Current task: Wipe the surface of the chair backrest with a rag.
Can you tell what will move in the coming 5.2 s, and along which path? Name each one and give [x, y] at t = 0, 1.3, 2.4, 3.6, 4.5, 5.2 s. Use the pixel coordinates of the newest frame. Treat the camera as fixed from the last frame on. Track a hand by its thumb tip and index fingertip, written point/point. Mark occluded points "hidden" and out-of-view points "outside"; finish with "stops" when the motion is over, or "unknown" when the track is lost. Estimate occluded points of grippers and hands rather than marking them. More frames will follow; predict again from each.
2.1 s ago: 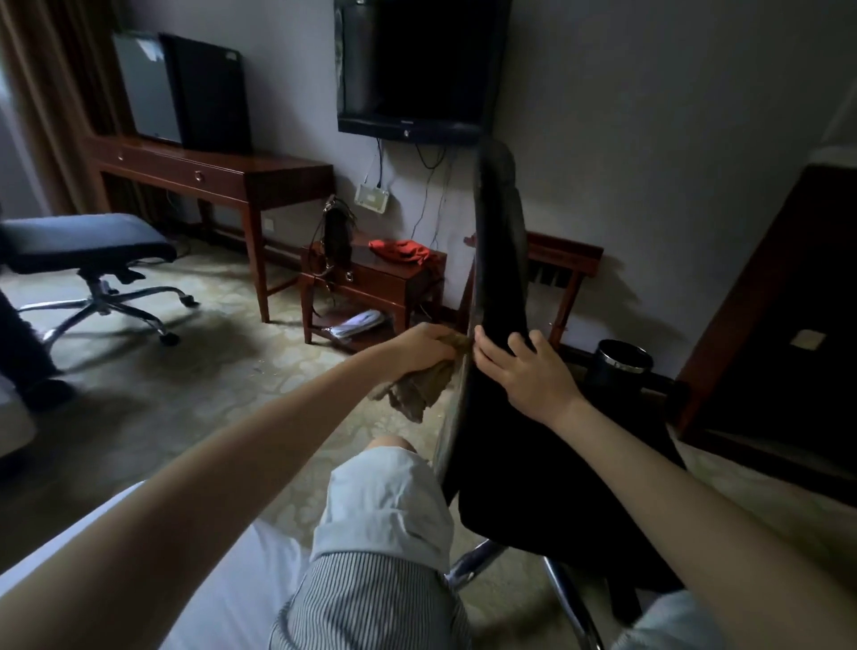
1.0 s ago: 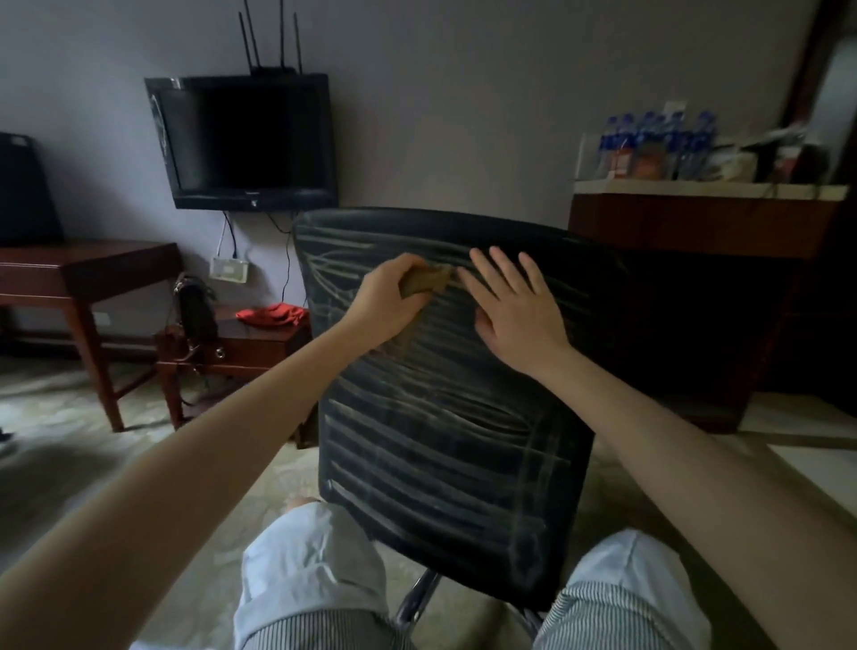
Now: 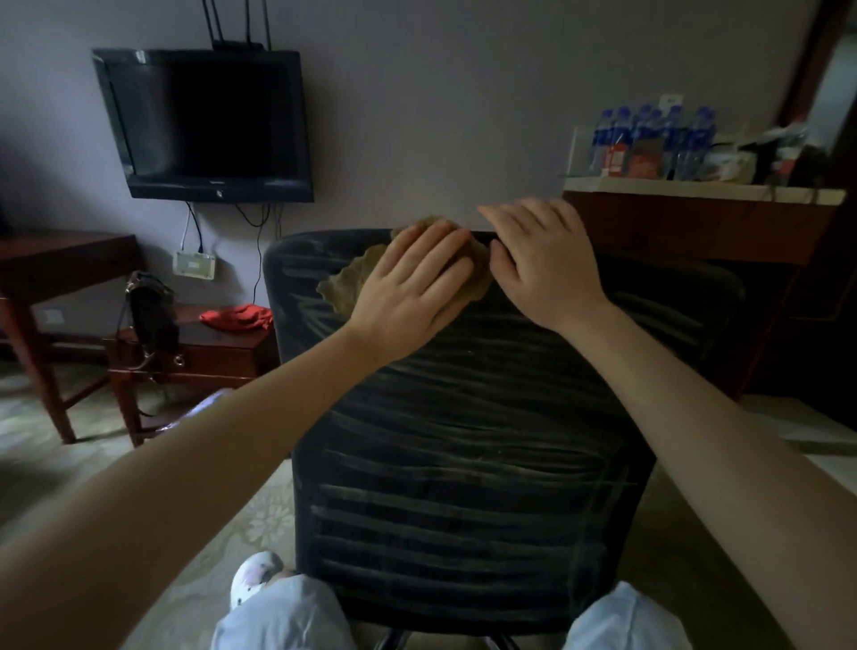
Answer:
brown cleaning rag: [399, 268] [417, 278] [339, 305] [348, 243] [405, 297] [426, 279]
black swivel office chair: [475, 429] [488, 419] [464, 402] [445, 380] [430, 364] [427, 376]
left hand: [468, 287]/[469, 252] [456, 283]/[479, 276] [366, 299]/[382, 289] [376, 239]/[366, 214] [426, 285]/[419, 273] [444, 259]/[429, 242]
right hand: [493, 232]/[489, 207] [547, 284]/[549, 241] [460, 331]/[444, 293] [383, 348]/[368, 313] [489, 278]/[491, 230] [466, 267]/[470, 229]

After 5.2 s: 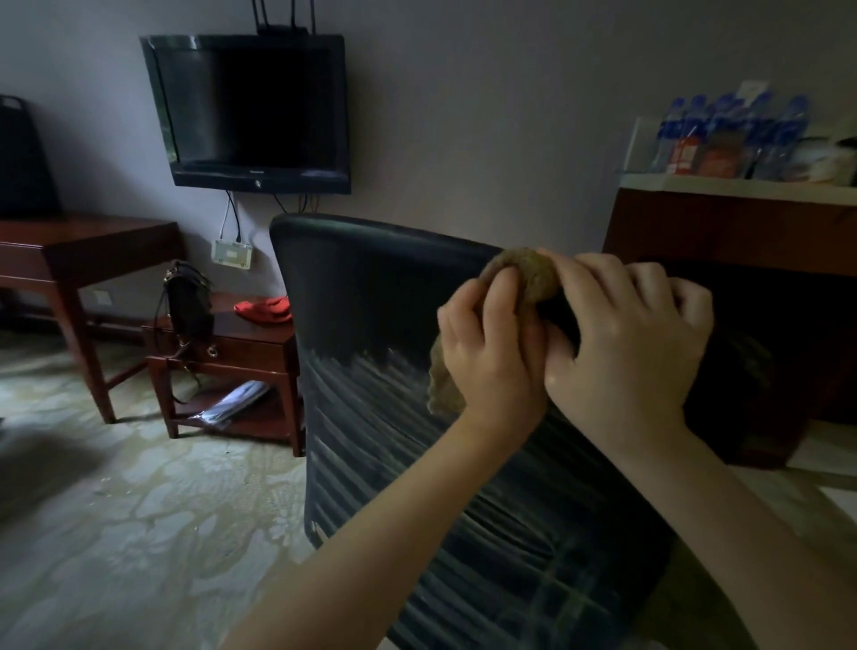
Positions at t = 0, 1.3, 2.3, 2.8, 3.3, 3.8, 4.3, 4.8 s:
brown cleaning rag: [493, 311] [568, 380] [716, 352] [637, 450] [585, 375] [534, 474] [552, 374] [524, 469]
black swivel office chair: [489, 436] [513, 478] [534, 479] [541, 476] [525, 460] [507, 439] [516, 433] [519, 422]
left hand: [519, 287]/[500, 264] [631, 387]/[662, 378] [783, 366]/[836, 346] [689, 473]/[734, 472] [635, 391]/[677, 395] [575, 489]/[600, 496] [597, 381]/[628, 381] [563, 472]/[588, 475]
right hand: [547, 299]/[555, 249] [733, 355]/[709, 325] outside/[767, 340] outside/[766, 330] [717, 471]/[724, 413] [696, 449]/[727, 394] [654, 443]/[670, 395] [680, 417]/[701, 378]

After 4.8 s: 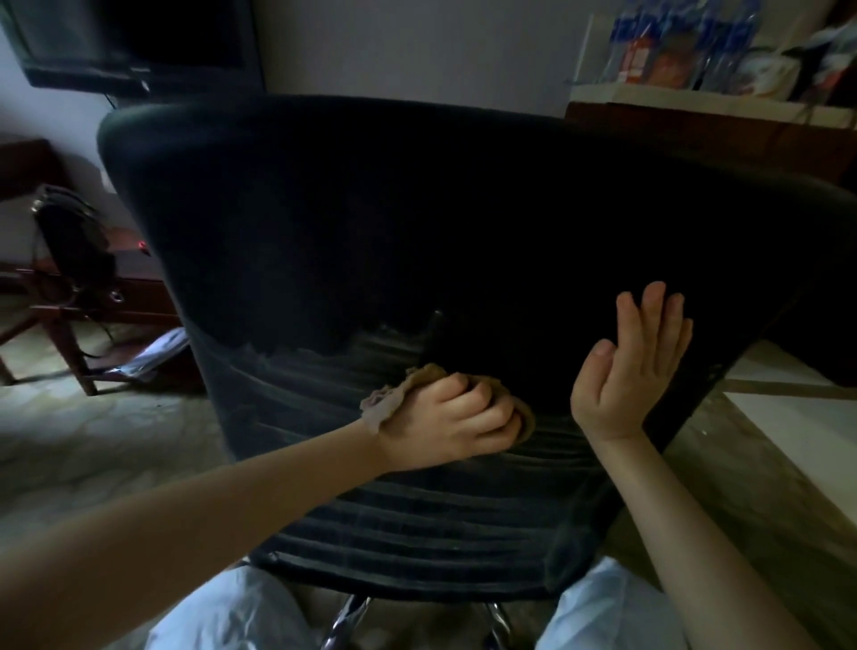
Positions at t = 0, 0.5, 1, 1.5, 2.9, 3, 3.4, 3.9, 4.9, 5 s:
brown cleaning rag: [450, 399] [475, 338] [457, 378] [426, 380] [327, 401] [296, 349] [283, 366] [265, 233] [263, 389] [271, 428]
black swivel office chair: [442, 348] [456, 352] [458, 355] [471, 363] [479, 368] [480, 370] [477, 373] stops
left hand: [491, 398]/[516, 400] [529, 328]/[552, 323] [500, 368]/[523, 364] [475, 367]/[496, 361] [377, 403]/[404, 397] [352, 349]/[384, 340] [337, 363]/[356, 357] [334, 235]/[361, 222] [277, 385]/[279, 362] [291, 422]/[293, 407]
right hand: [612, 332]/[637, 286] [585, 351]/[601, 306] [576, 346]/[603, 303] [575, 369]/[607, 316] [489, 361]/[544, 305] [489, 360]/[544, 304] [494, 361]/[549, 307] [493, 359]/[549, 306] [478, 364]/[532, 309] [478, 363]/[532, 311]

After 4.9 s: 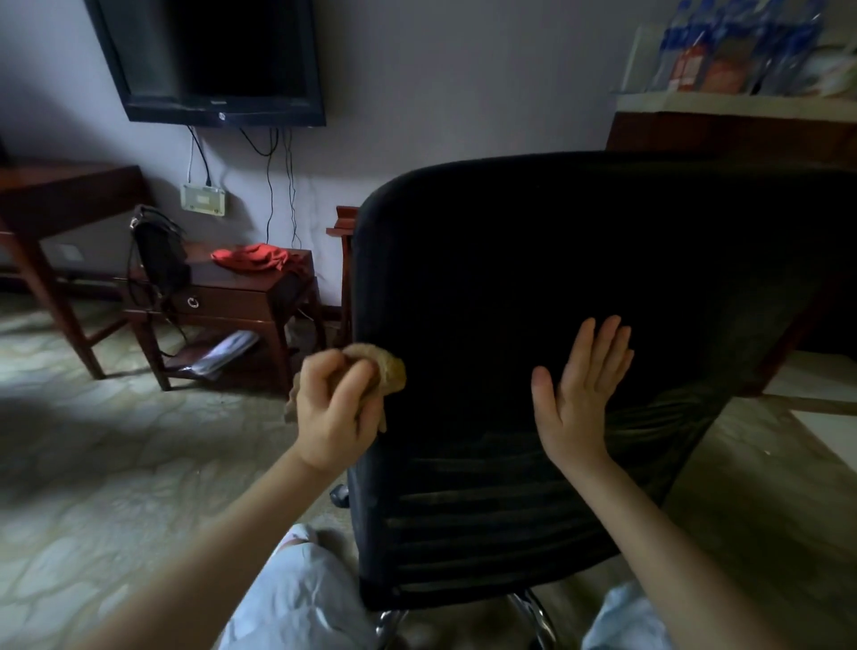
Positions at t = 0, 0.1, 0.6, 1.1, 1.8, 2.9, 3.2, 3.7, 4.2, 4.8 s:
brown cleaning rag: [355, 375] [356, 411] [361, 379] [389, 475] [361, 344] [377, 300] [444, 381] [412, 279] [486, 365] [617, 406]
black swivel office chair: [542, 375] [538, 372] [529, 360] [511, 342] [488, 339] [466, 350] [483, 359] [498, 374] [497, 399] [497, 397]
left hand: [366, 372]/[367, 353] [374, 406]/[374, 394] [402, 369]/[409, 361] [426, 467]/[445, 460] [386, 334]/[386, 320] [393, 286]/[375, 263] [501, 375]/[504, 356] [431, 269]/[410, 237] [534, 372]/[555, 359] [672, 427]/[717, 417]
right hand: [540, 360]/[593, 310] [540, 359]/[593, 311] [535, 361]/[586, 315] [496, 365]/[543, 319] [525, 385]/[517, 338] [466, 393]/[453, 337] [523, 399]/[510, 345] [583, 411]/[566, 357] [624, 437]/[600, 391] [724, 434]/[762, 366]

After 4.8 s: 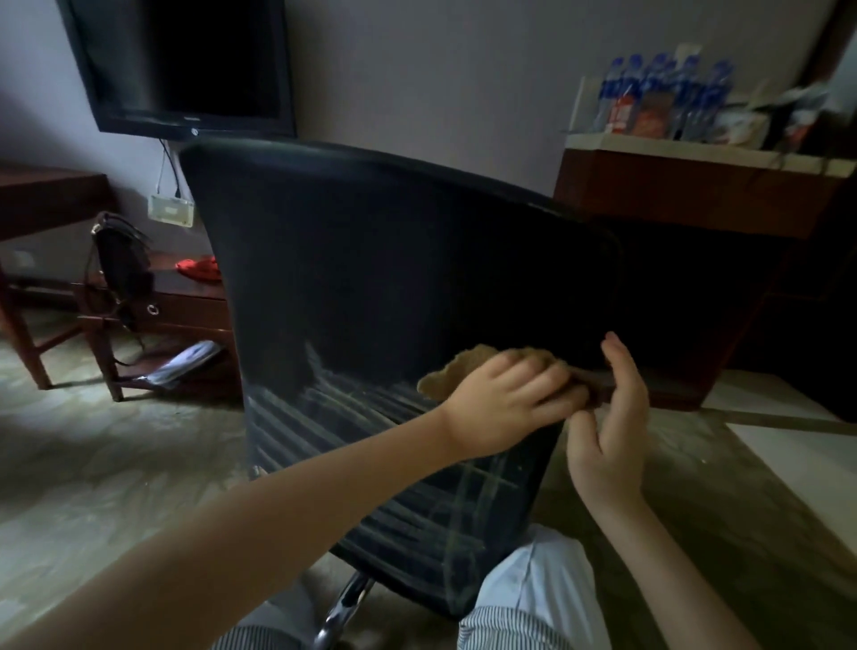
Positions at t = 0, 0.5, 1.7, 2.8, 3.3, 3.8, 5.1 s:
brown cleaning rag: [509, 378] [526, 284] [304, 336] [316, 431] [303, 385] [321, 480] [324, 494]
black swivel office chair: [408, 369] [403, 362] [349, 357] [299, 357] [306, 357] [302, 358] [318, 347]
left hand: [551, 394]/[581, 383] [566, 284]/[591, 267] [303, 338]/[291, 325] [294, 411]/[296, 399] [298, 389]/[298, 371] [302, 459]/[307, 447] [305, 478]/[303, 456]
right hand: [584, 396]/[605, 337] [561, 407]/[575, 359] [395, 402]/[421, 353] [328, 405]/[337, 348] [338, 412]/[339, 351] [368, 416]/[331, 379] [331, 439]/[310, 423]

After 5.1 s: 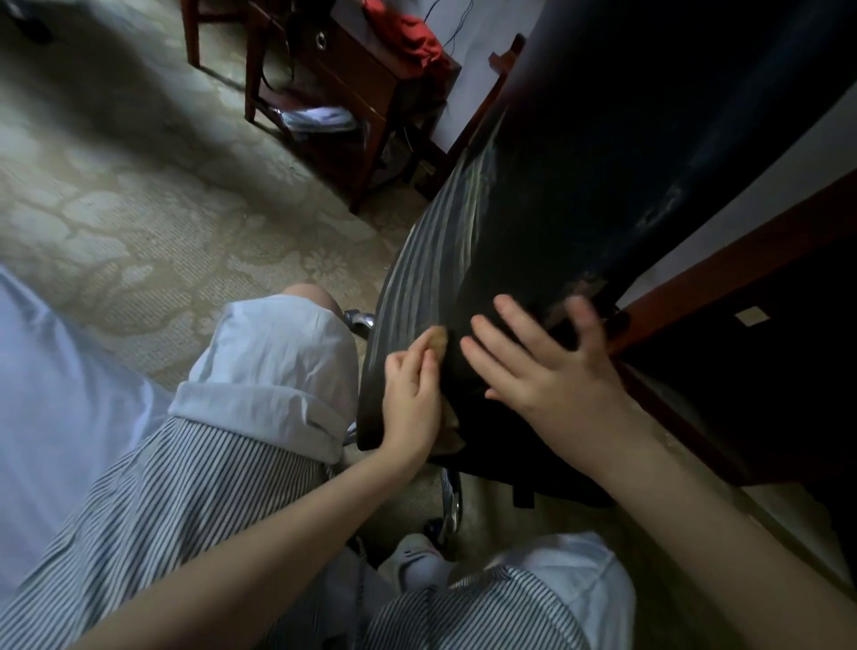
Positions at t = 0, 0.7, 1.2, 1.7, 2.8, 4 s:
brown cleaning rag: [439, 378] [396, 404] [395, 419] [504, 286] [397, 440] [420, 372]
black swivel office chair: [562, 235] [552, 236] [558, 229] [562, 231] [598, 261] [576, 259]
left hand: [430, 351]/[439, 326] [389, 377]/[400, 365] [382, 370]/[391, 368] [488, 289]/[498, 259] [382, 393]/[389, 383] [417, 372]/[417, 347]
right hand: [506, 351]/[488, 314] [479, 367]/[464, 348] [478, 367]/[465, 350] [501, 417]/[502, 380] [518, 361]/[530, 311] [503, 378]/[515, 325]

